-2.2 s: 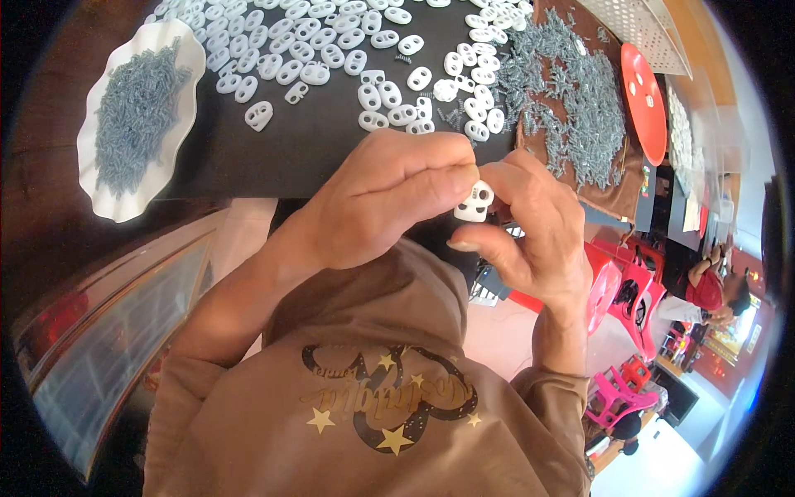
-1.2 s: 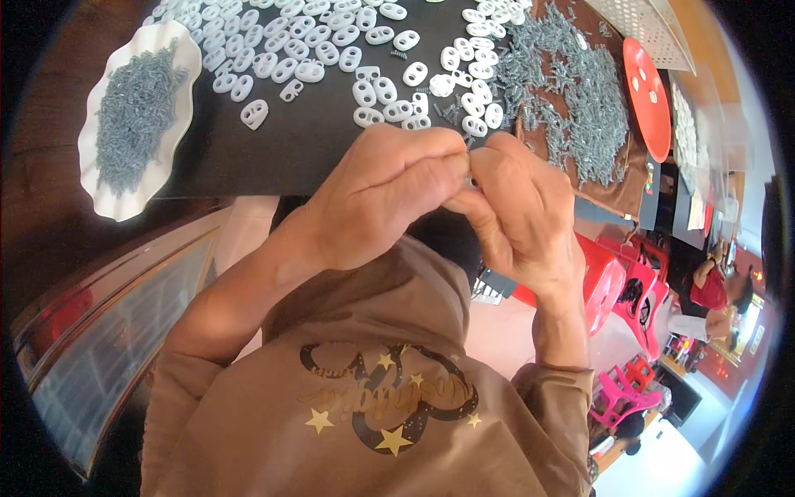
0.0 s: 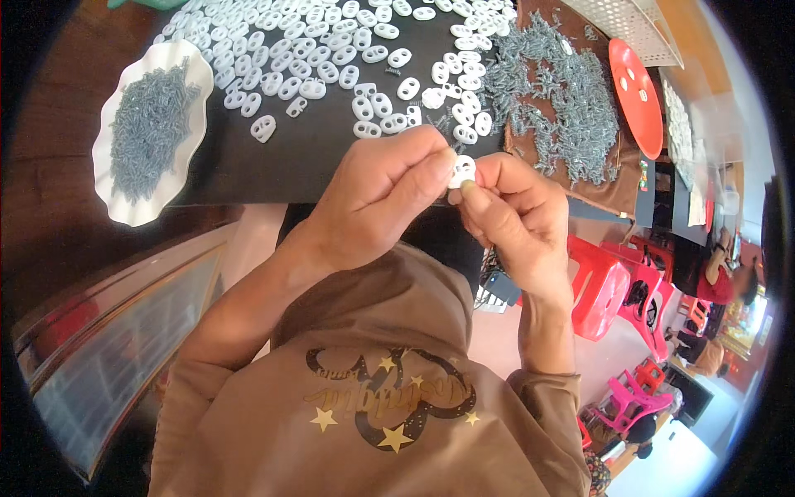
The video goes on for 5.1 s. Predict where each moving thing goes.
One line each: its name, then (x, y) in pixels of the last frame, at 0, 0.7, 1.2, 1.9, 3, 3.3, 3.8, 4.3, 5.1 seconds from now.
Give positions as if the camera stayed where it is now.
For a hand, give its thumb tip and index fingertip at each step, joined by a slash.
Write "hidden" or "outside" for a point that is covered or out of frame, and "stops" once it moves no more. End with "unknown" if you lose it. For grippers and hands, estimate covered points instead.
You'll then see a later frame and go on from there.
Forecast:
white plastic cord lock: (462, 170) (463, 162) (463, 175) (474, 165) (647, 100) stops
left hand: (448, 161)/(427, 191) (453, 157)/(436, 184) (454, 163)/(435, 190) (456, 159)/(452, 185) (444, 167)/(431, 191) (455, 176)/(438, 191) (463, 186)/(453, 195) (465, 199)/(459, 198) (467, 195)/(452, 199)
right hand: (468, 191)/(460, 198) (460, 193)/(474, 171) (486, 192)/(479, 186) (487, 169)/(481, 172) (654, 99)/(642, 116) (590, 66)/(586, 73) (454, 30)/(453, 23) (403, 37)/(380, 17) (393, 38)/(388, 27)

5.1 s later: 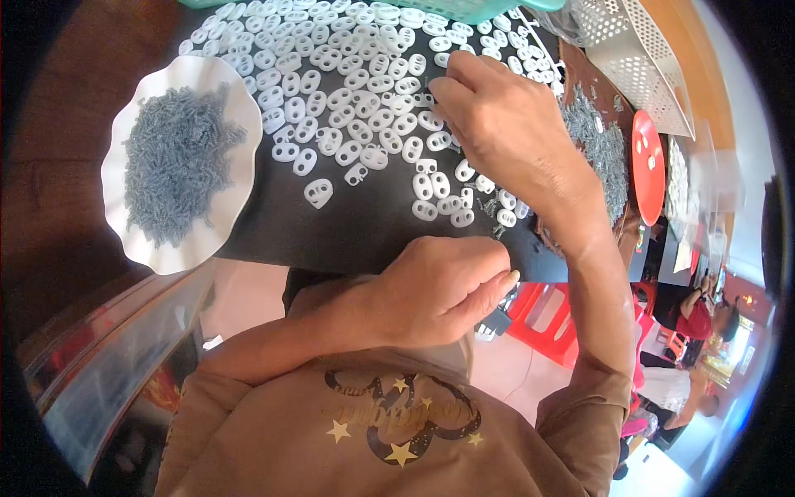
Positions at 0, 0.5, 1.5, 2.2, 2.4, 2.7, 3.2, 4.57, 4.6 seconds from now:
white cord lock plunger insert: hidden hidden (447, 167) (452, 218) (468, 248) (496, 257) (502, 247) (497, 254) (497, 254)
left hand: (507, 282)/(493, 283) (482, 250)/(482, 255) (424, 165)/(445, 173) (455, 234)/(456, 247) (460, 242)/(458, 262) (485, 253)/(477, 273) (496, 247)/(485, 266) (490, 253)/(479, 267) (490, 254)/(478, 268)
right hand: (457, 108)/(454, 96) (476, 119)/(483, 108) (469, 207)/(469, 185) (474, 236)/(479, 224) (542, 220)/(544, 205) (591, 155)/(599, 156) (586, 143)/(591, 145) stops

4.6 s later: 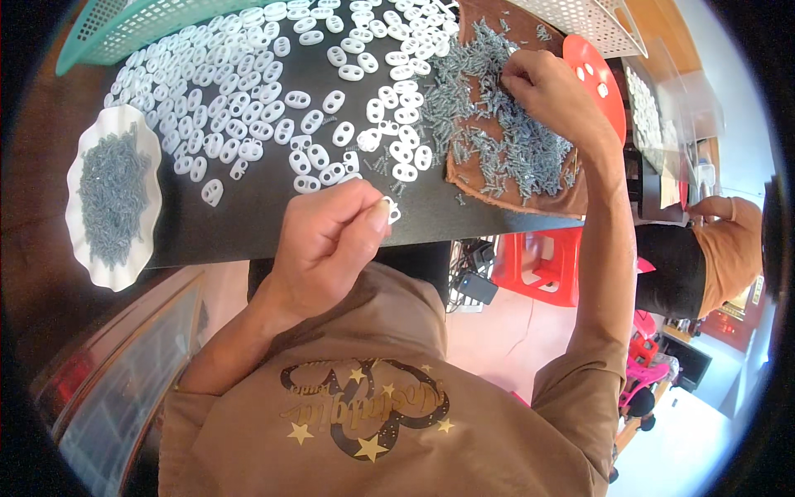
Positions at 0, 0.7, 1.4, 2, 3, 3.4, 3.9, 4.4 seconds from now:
white cord lock plunger insert: (390, 211) (381, 193) (396, 199) (395, 199) (392, 200) (389, 200) (356, 208) (357, 214)
small metal spring: hidden hidden (408, 188) (407, 190) hidden hidden hidden (368, 204)
white oval cord lock housing: hidden hidden hidden hidden hidden hidden (369, 66) (345, 48)
left hand: (378, 212)/(375, 230) (368, 184)/(396, 191) (375, 201)/(389, 219) (377, 203)/(389, 217) (382, 198)/(379, 215) (372, 207)/(376, 225) (344, 212)/(344, 229) (344, 219)/(343, 233)
right hand: (511, 78)/(514, 77) (425, 182)/(429, 177) (418, 188)/(426, 185) (414, 183)/(418, 186) (397, 191)/(402, 196) (439, 107)/(427, 87) (382, 65)/(372, 49) (367, 50)/(352, 37)

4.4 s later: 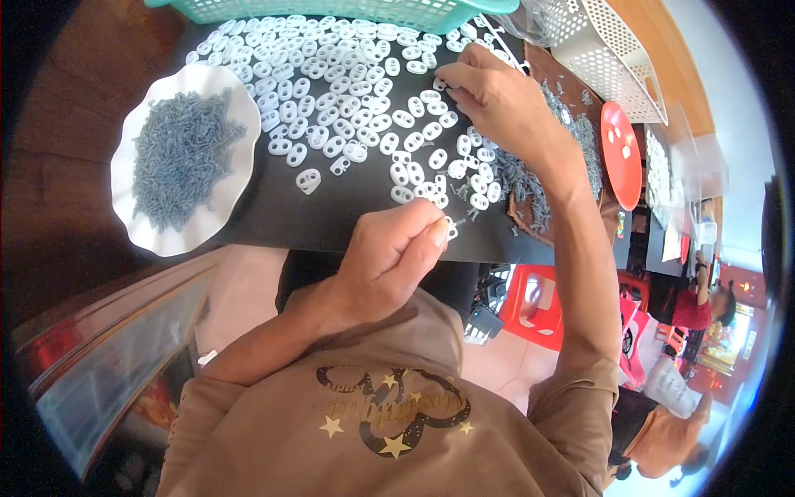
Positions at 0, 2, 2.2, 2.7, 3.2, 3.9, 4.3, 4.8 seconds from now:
white cord lock plunger insert: (450, 229) (420, 211) (430, 222) (442, 231) (444, 226) (446, 225) stops
white oval cord lock housing: (442, 83) (437, 222) (443, 223) (462, 215) (461, 208) (464, 206) stops
left hand: (440, 230)/(431, 243) (401, 201)/(417, 231) (409, 214)/(421, 240) (427, 229)/(430, 249) (429, 224)/(432, 243) (432, 223)/(435, 243) stops
right hand: (461, 91)/(449, 75) (440, 239)/(431, 206) (451, 230)/(442, 208) (473, 214)/(466, 196) (472, 210)/(471, 189) (475, 207)/(474, 187) (475, 208)/(467, 194) (474, 211)/(468, 193)

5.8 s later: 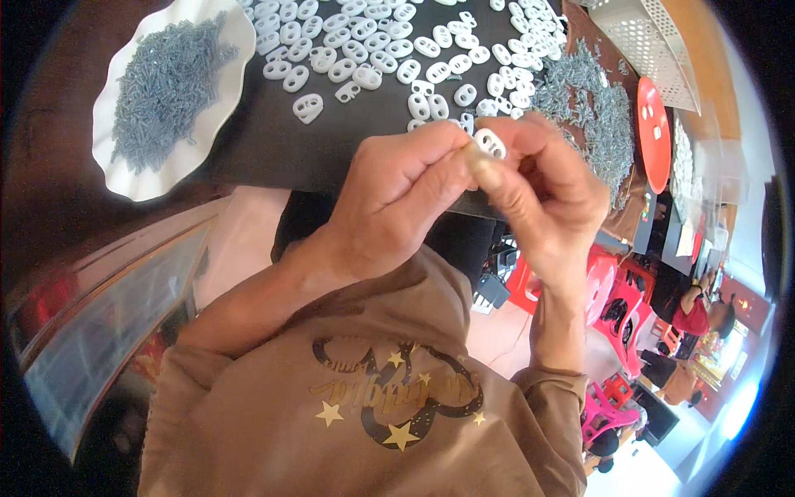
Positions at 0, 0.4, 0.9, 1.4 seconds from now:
white cord lock plunger insert: (476, 154) (480, 171) (482, 174) (489, 186)
white oval cord lock housing: (491, 144) (491, 158) (491, 162) (493, 176)
left hand: (471, 157)/(467, 179) (466, 153)/(494, 173) (483, 144)/(464, 188) (481, 158)/(466, 190)
right hand: (479, 162)/(488, 134) (475, 185)/(486, 141) (471, 201)/(494, 174) (466, 197)/(496, 155)

